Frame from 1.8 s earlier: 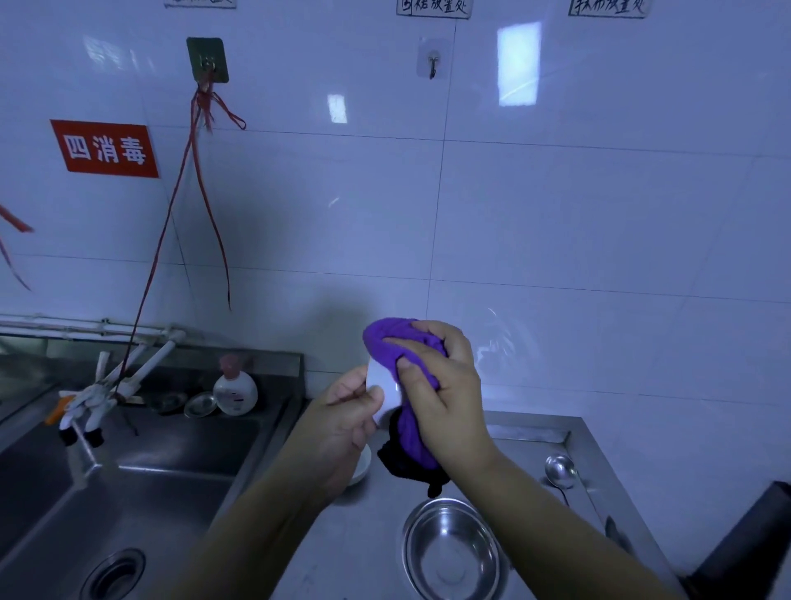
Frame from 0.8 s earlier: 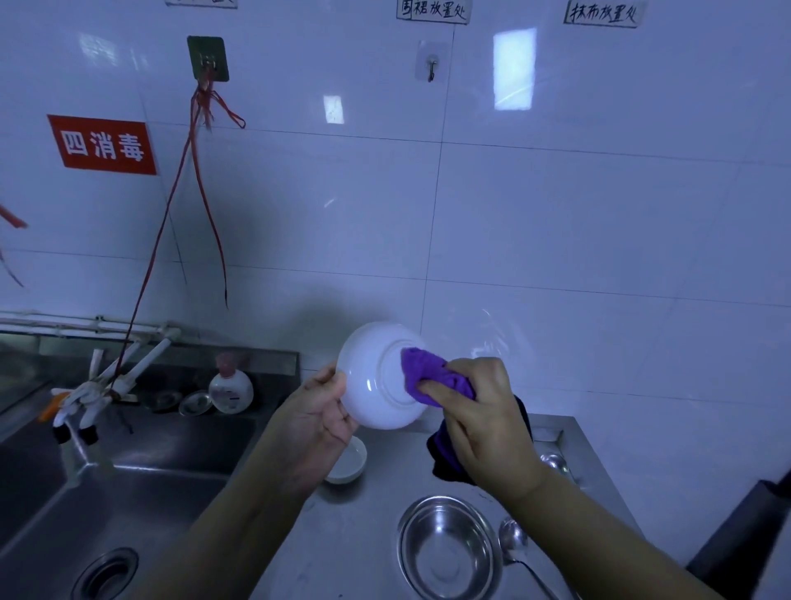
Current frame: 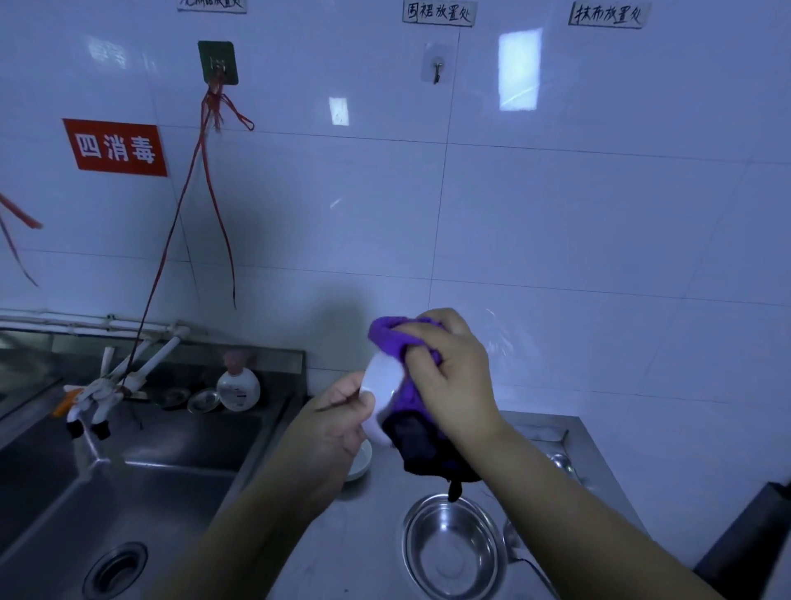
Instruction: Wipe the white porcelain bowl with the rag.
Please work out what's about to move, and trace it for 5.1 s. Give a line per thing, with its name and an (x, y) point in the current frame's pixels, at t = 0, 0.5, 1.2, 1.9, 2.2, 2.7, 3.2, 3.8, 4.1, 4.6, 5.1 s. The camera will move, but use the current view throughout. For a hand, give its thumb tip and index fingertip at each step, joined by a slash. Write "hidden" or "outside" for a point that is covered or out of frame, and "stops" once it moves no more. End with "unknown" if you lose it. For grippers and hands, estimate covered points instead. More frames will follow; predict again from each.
purple rag with black trim: (418, 402) (412, 409) (390, 422) (430, 480) (518, 523) (610, 595) (591, 584) (457, 490) (419, 496) (408, 514) (370, 456)
white porcelain bowl: (388, 396) (385, 376) (380, 391) (410, 472) (458, 556) outside outside outside stops
white porcelain bowl: (358, 459) (358, 459) (358, 459) (358, 459) (358, 459) (358, 459) (358, 459) (358, 459) (344, 452) (346, 444) (342, 410)
left hand: (373, 396)/(395, 380) (350, 378)/(378, 366) (347, 385)/(369, 382) (395, 449)/(410, 444) (440, 549)/(448, 557) outside outside (336, 466)/(332, 466) (336, 465)/(334, 472) (319, 452)/(322, 445) (319, 418)/(322, 390)
right hand: (415, 346)/(383, 330) (436, 385)/(426, 347) (389, 419)/(383, 406) (438, 424)/(415, 410) (519, 478)/(501, 472) (613, 544)/(581, 526) (592, 533)/(562, 519) (466, 460)/(444, 445) (435, 472)/(414, 451) (426, 491)/(401, 464) (375, 418)/(380, 404)

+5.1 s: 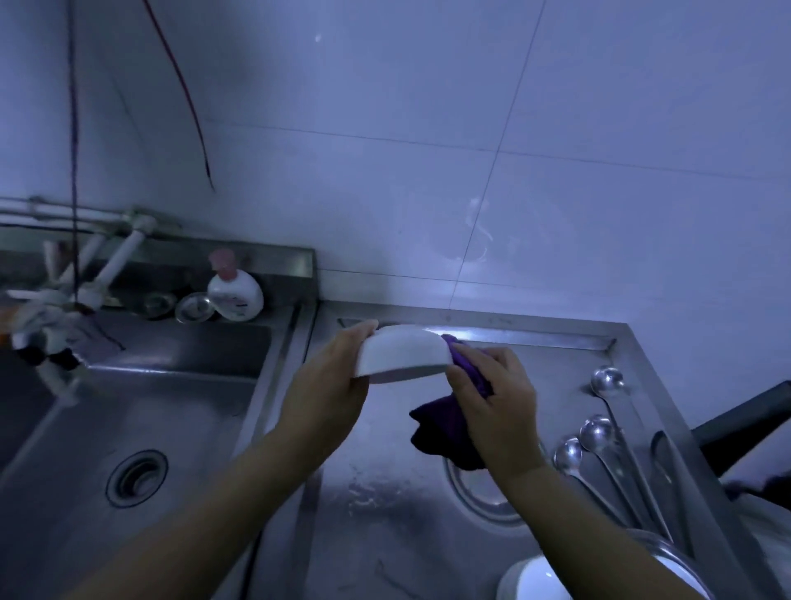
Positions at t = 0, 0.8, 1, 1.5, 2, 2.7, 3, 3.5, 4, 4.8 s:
purple rag with black trim: (449, 418) (488, 359) (473, 344) (391, 417) (427, 338) (410, 461) (436, 426) (435, 439) (430, 420) (454, 416)
white porcelain bowl: (403, 354) (446, 346) (450, 345) (398, 344) (374, 411) (438, 373) (446, 346) (464, 351) (445, 318) (461, 335)
left hand: (372, 366)/(372, 327) (472, 347)/(450, 354) (457, 356)/(468, 341) (366, 326)/(379, 276) (361, 366)/(411, 338) (414, 346)/(453, 309) (451, 382)/(418, 250) (426, 358)/(455, 311) (417, 384)/(427, 303) (432, 395)/(461, 306)
right hand: (452, 367)/(457, 347) (461, 368)/(482, 325) (456, 372)/(463, 315) (382, 457)/(362, 413) (425, 390)/(380, 361) (382, 474)/(397, 450) (422, 431)/(414, 400) (407, 434)/(410, 411) (410, 434)/(407, 391) (445, 422)/(434, 404)

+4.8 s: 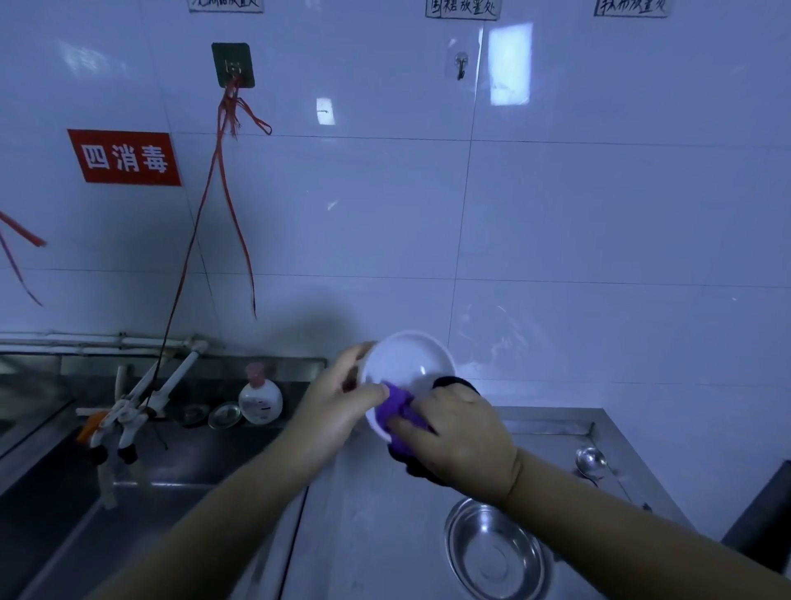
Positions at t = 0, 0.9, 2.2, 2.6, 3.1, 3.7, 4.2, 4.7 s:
purple rag with black trim: (405, 421) (401, 420) (441, 459) (437, 414) (452, 431) (414, 396) (434, 399) (407, 400)
white porcelain bowl: (408, 377) (407, 370) (385, 427) (399, 406) (410, 407) (392, 381) (395, 382) (386, 400)
left hand: (385, 394)/(399, 354) (388, 397)/(390, 350) (371, 456)/(368, 461) (392, 423)/(408, 410) (397, 413)/(415, 393) (366, 381)/(388, 364) (366, 383)/(384, 368) (392, 399)/(412, 386)
right hand: (401, 426)/(393, 413) (396, 431)/(385, 400) (432, 448)/(407, 427) (424, 398)/(417, 349) (436, 353)/(412, 344) (420, 395)/(405, 374) (440, 381)/(423, 372) (401, 370)/(386, 358)

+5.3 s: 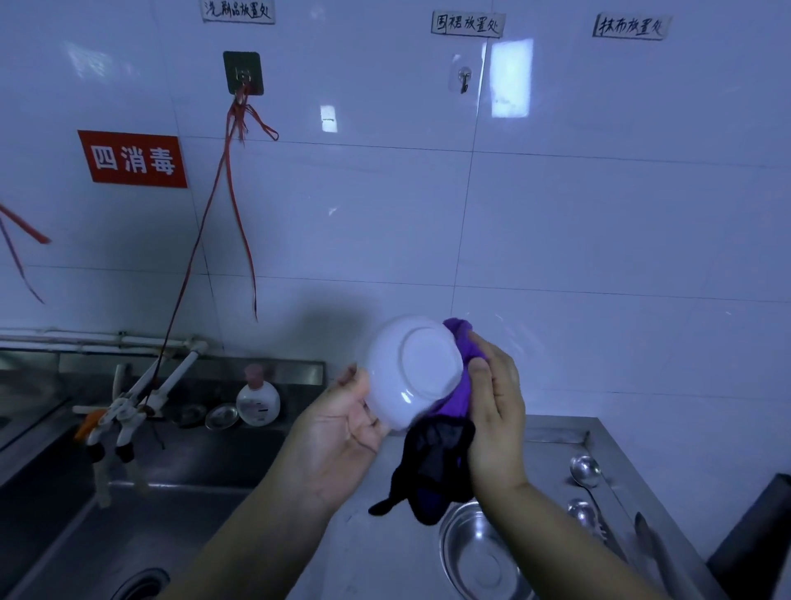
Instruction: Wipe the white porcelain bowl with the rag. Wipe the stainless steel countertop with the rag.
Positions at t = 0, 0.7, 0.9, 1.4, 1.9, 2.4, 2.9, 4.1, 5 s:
purple rag with black trim: (441, 433) (428, 417) (423, 444) (386, 479) outside outside outside stops
white porcelain bowl: (413, 371) (395, 404) (387, 407) (343, 468) (300, 517) (342, 571) outside outside outside
left hand: (372, 368)/(386, 348) (373, 395)/(399, 388) (359, 401)/(382, 392) (347, 446)/(369, 445) (297, 512)/(305, 515) (330, 577)/(332, 590) outside outside outside
right hand: (474, 361)/(459, 335) (438, 407)/(420, 377) (451, 394)/(431, 360) (386, 400)/(355, 394) (402, 570)/(383, 564) outside outside outside outside

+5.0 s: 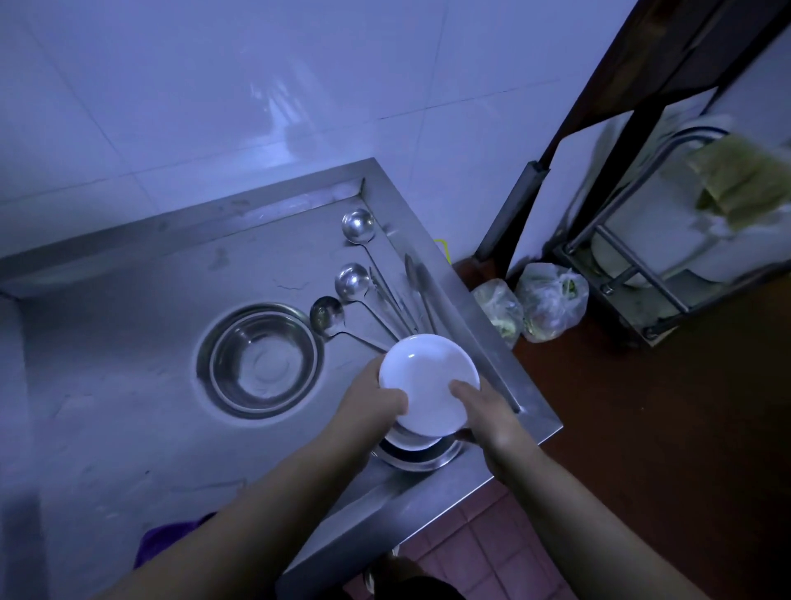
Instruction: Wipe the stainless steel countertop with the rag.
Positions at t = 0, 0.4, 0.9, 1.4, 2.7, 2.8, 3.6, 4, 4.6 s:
purple rag with black trim: (171, 542) (171, 542) (171, 542) (171, 542) outside outside outside (141, 552) (164, 502)
stack of white porcelain bowls: (425, 401) (424, 405) (410, 406) (395, 408) stops
left hand: (401, 409)/(415, 372) (405, 409)/(416, 362) (404, 389)/(375, 344) (190, 496)/(190, 461) (117, 591)/(104, 547) (92, 564)/(79, 540) outside (61, 582)/(119, 547) outside
right hand: (451, 381)/(446, 370) (443, 388)/(440, 366) (439, 351)/(444, 313) (248, 455)/(233, 442) (118, 520)/(94, 513) (94, 499)/(62, 504) (78, 454)/(62, 470) (194, 496)/(196, 503) (128, 557)/(103, 521)

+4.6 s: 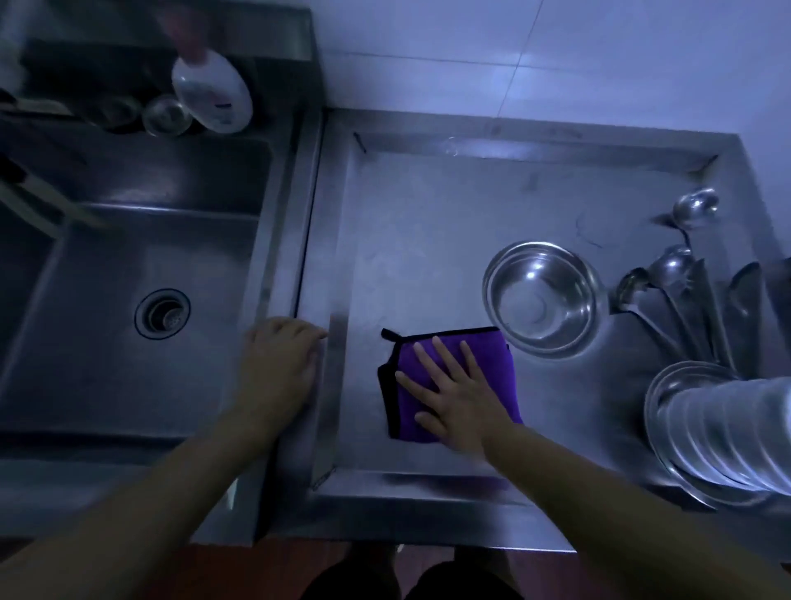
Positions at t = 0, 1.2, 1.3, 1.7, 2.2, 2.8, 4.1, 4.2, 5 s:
purple rag with black trim: (450, 384) (392, 161) (393, 160) (386, 168) (448, 150) (569, 181) (486, 192) (498, 172) (367, 150)
left hand: (305, 354)/(315, 341) (333, 278)/(328, 239) (333, 276)/(329, 239) (338, 260)/(331, 243) (341, 255)/(325, 245) (338, 257)/(322, 245) (341, 257)/(326, 246) (340, 257)/(328, 246) (331, 260)/(327, 244)
right hand: (417, 411)/(402, 370) (361, 180)/(362, 150) (362, 178)/(362, 147) (354, 186)/(355, 153) (414, 169)/(414, 140) (534, 174)/(560, 152) (450, 202)/(461, 171) (461, 176)/(483, 145) (330, 161)/(322, 136)

